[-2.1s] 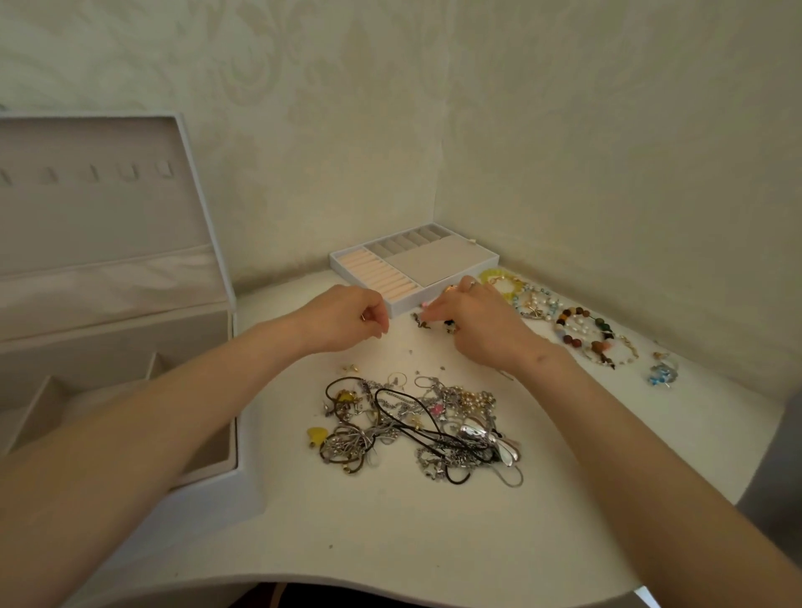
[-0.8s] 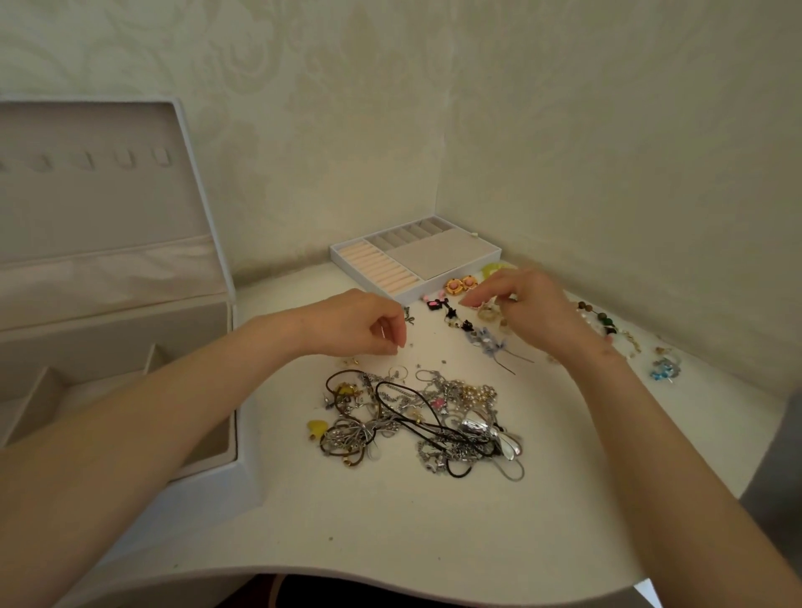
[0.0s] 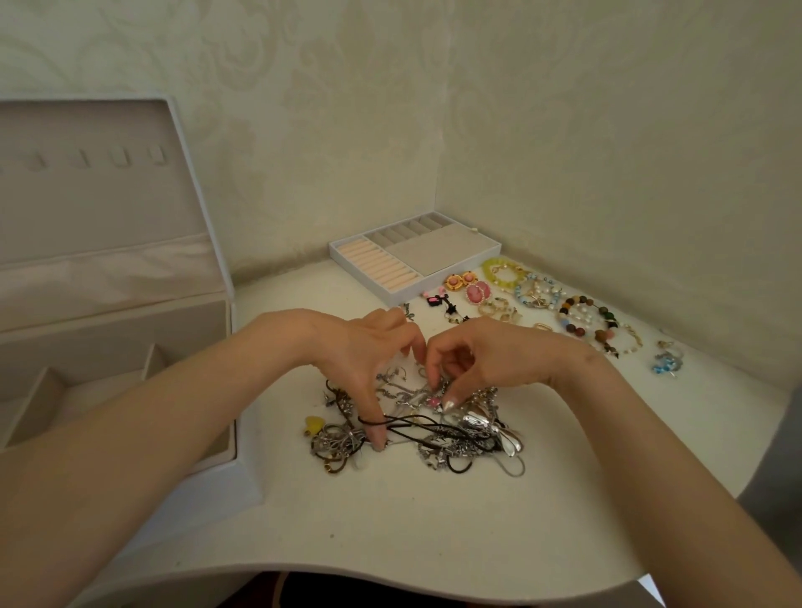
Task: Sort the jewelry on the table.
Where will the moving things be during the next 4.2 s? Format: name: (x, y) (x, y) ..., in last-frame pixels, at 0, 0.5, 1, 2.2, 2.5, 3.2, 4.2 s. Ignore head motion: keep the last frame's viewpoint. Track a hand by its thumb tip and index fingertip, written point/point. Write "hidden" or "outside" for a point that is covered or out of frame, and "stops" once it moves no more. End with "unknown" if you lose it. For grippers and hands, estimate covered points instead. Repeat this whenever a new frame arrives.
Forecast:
small silver earring: hidden (436, 447) (440, 419) (453, 281) (449, 281) (456, 288) hidden
left hand: (390, 444)/(428, 357) (390, 397)/(399, 361) (396, 362)/(400, 351) (406, 302)/(401, 301) (400, 287)/(404, 289) (443, 313)/(441, 300) (353, 410)/(355, 384)
right hand: (439, 408)/(433, 391) (434, 450)/(418, 433) (432, 423)/(429, 408) (455, 276)/(459, 282) (454, 279)/(457, 287) (456, 284)/(460, 292) (410, 354)/(407, 350)

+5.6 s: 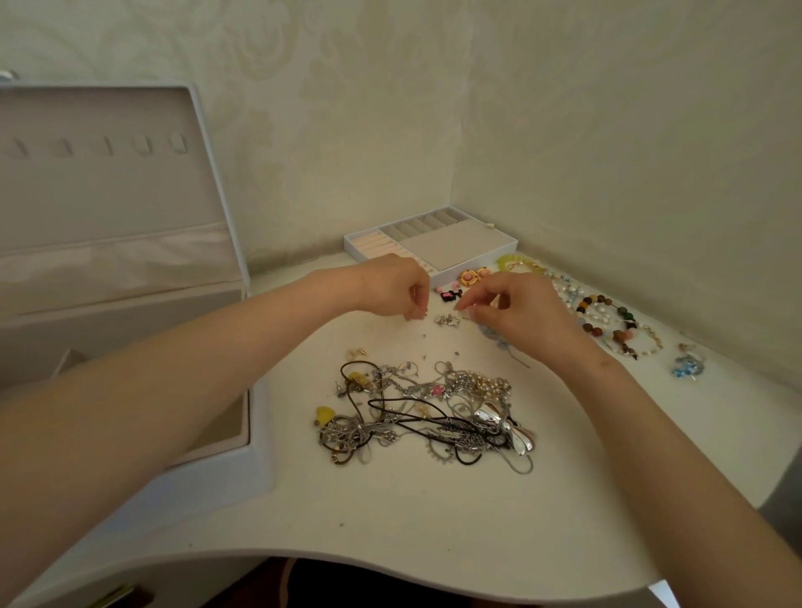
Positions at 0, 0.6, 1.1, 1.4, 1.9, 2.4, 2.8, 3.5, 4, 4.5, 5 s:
yellow drop earring: (325, 415) (325, 415) (325, 415) (325, 415) (324, 416) (324, 416) (320, 413) (312, 407) stops
yellow drop earring: (357, 379) (357, 379) (357, 379) (357, 379) (357, 379) hidden hidden (381, 372) (395, 360) hidden hidden
silver cross earring: hidden hidden hidden hidden hidden hidden hidden (345, 394) (345, 394) (352, 387) (349, 365)
left hand: (423, 310)/(424, 310) (378, 341)/(387, 329) (374, 361)/(381, 346) (376, 356)/(374, 344) (340, 413)/(325, 384) (327, 416)/(341, 390) (348, 420)/(337, 399) (340, 398)/(335, 384) (329, 409)/(334, 386) (357, 390)/(352, 380) (352, 350)/(350, 342)
right hand: (464, 310)/(456, 309) (451, 346)/(430, 349) (434, 357)/(407, 361) (403, 355)/(390, 352) (353, 382)/(340, 368) (354, 386)/(348, 375) (357, 371)/(354, 373) (370, 353)/(380, 361) (395, 345)/(398, 345) (378, 346)/(371, 347) (391, 340)/(386, 342)

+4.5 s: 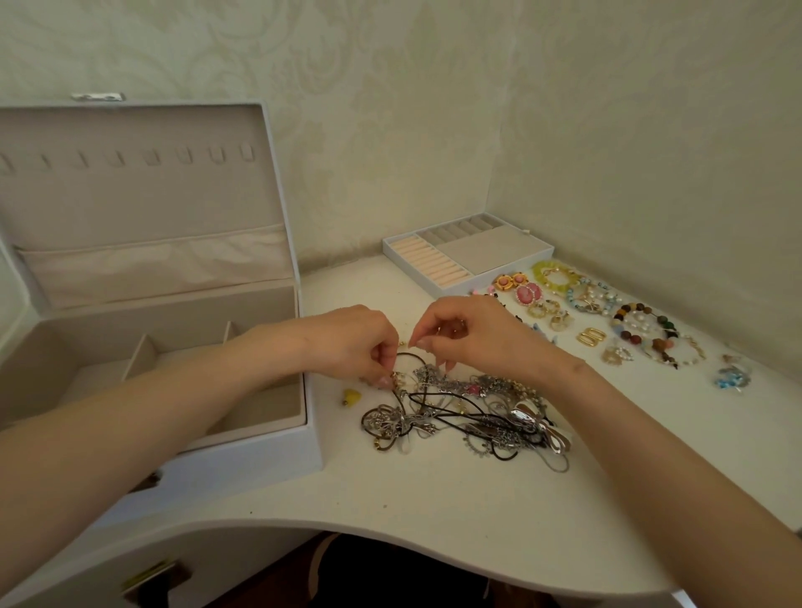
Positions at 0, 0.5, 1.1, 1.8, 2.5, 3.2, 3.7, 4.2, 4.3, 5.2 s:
yellow drop earring: hidden hidden (473, 362) (480, 350) (453, 371) stops
silver cross earring: (391, 381) (391, 360) (425, 329) (419, 332) (423, 324) (424, 333) (428, 323) (426, 313) stops
left hand: (397, 384)/(391, 375) (394, 345)/(392, 338) (424, 318)/(431, 313) (409, 329)/(411, 323) (417, 317)/(423, 311) (413, 339)/(416, 331) (412, 327)/(417, 322) (415, 313)/(413, 310) stops
right hand: (418, 343)/(412, 343) (430, 338)/(425, 339) (426, 350)/(412, 347) (430, 340)/(431, 340) (424, 339)/(429, 338) (428, 335)/(433, 329) (428, 323)/(432, 323) (440, 332)/(441, 305) (437, 344)/(430, 312) (423, 338)/(430, 338)

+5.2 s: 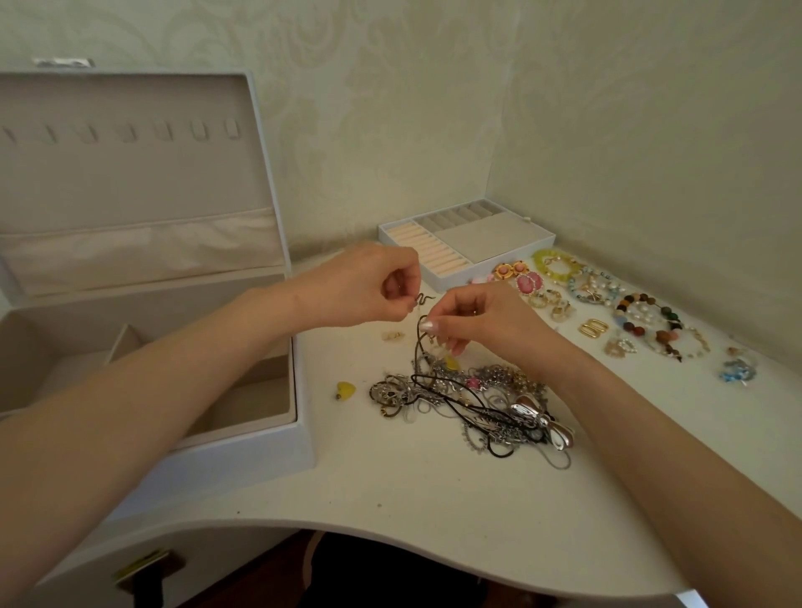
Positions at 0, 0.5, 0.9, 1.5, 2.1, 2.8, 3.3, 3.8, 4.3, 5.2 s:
yellow drop earring: (345, 390) (345, 390) (345, 390) (345, 390) (348, 382) (359, 383) (405, 334) (476, 329) (485, 336) (486, 335)
yellow drop earring: (452, 364) (452, 364) (452, 364) (451, 363) (461, 349) (470, 331) (488, 304) (493, 314) (510, 332) hidden
silver cross earring: (422, 300) (432, 302) (448, 304) stops
left hand: (410, 305)/(414, 300) (419, 301)/(425, 300) (446, 289)/(444, 288) (391, 364)/(385, 333) (372, 386)/(369, 366) (362, 398)/(376, 378) (425, 330)/(423, 313) (477, 317)/(472, 316) (485, 324)/(487, 321) (432, 402)/(442, 363)
right hand: (420, 329)/(427, 330) (440, 346)/(451, 351) (469, 311)/(476, 325) (451, 369)/(444, 353) (454, 345)/(456, 344) (467, 322)/(456, 317) (485, 297)/(482, 291) (492, 305)/(495, 305) (508, 316)/(501, 317) (485, 390)/(475, 368)

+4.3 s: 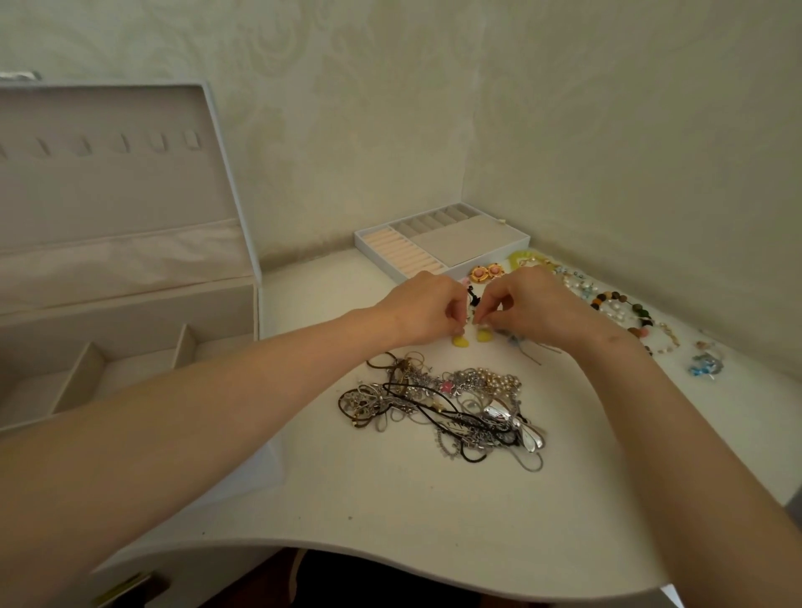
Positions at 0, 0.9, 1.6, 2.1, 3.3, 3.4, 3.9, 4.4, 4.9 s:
tangled pile of necklaces: (441, 407) (439, 413) (435, 437) (431, 437) (426, 443) (426, 443) (435, 437) stops
small gold stud earring: hidden hidden hidden hidden (434, 435) (436, 436) (462, 361) (465, 359) (446, 348)
left hand: (460, 328)/(462, 324) (405, 409)/(416, 369) (401, 401)/(411, 388) (390, 355)/(394, 344) (395, 395)/(397, 383) (394, 391)/(398, 380) (465, 380)/(466, 349) (458, 371)/(459, 358) (437, 357)/(447, 347)
right hand: (483, 319)/(475, 320) (458, 394)/(448, 373) (447, 420)/(439, 404) (418, 411)/(416, 411) (431, 437)/(432, 434) (433, 439)/(434, 433) (458, 360)/(459, 351) (468, 361)/(472, 351) (506, 444)/(496, 423)

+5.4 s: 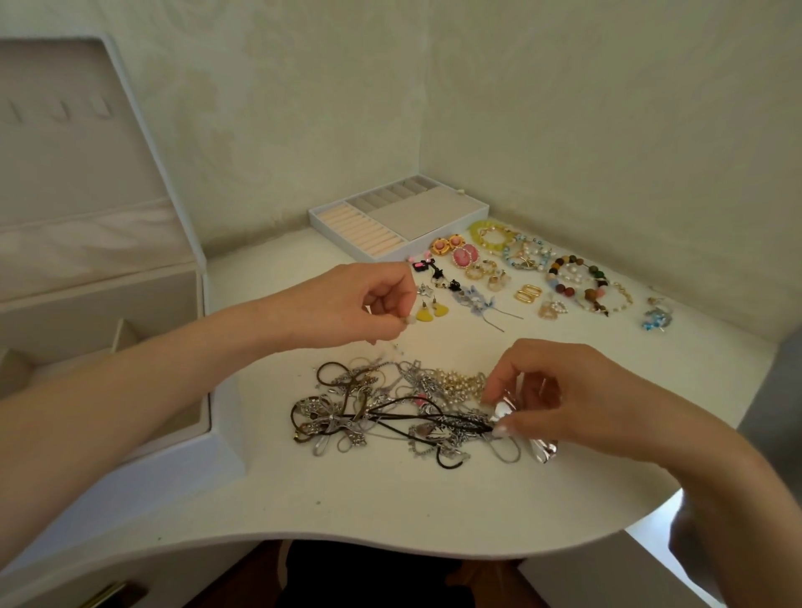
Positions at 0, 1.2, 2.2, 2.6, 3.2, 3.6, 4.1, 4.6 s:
small gold stud earring: (409, 320) (379, 313) (380, 309) (381, 310) (394, 321) (395, 322) stops
left hand: (403, 328)/(406, 319) (375, 318)/(379, 313) (379, 312)/(379, 309) (381, 313)/(379, 310) (390, 328)/(392, 320) (390, 330)/(392, 324) stops
right hand: (490, 430)/(486, 407) (465, 361)/(453, 354) (454, 381)/(456, 375) (493, 395)/(467, 408) (504, 413)/(474, 428) (459, 438)/(458, 415) (468, 472)/(458, 414) (470, 404)/(482, 385)

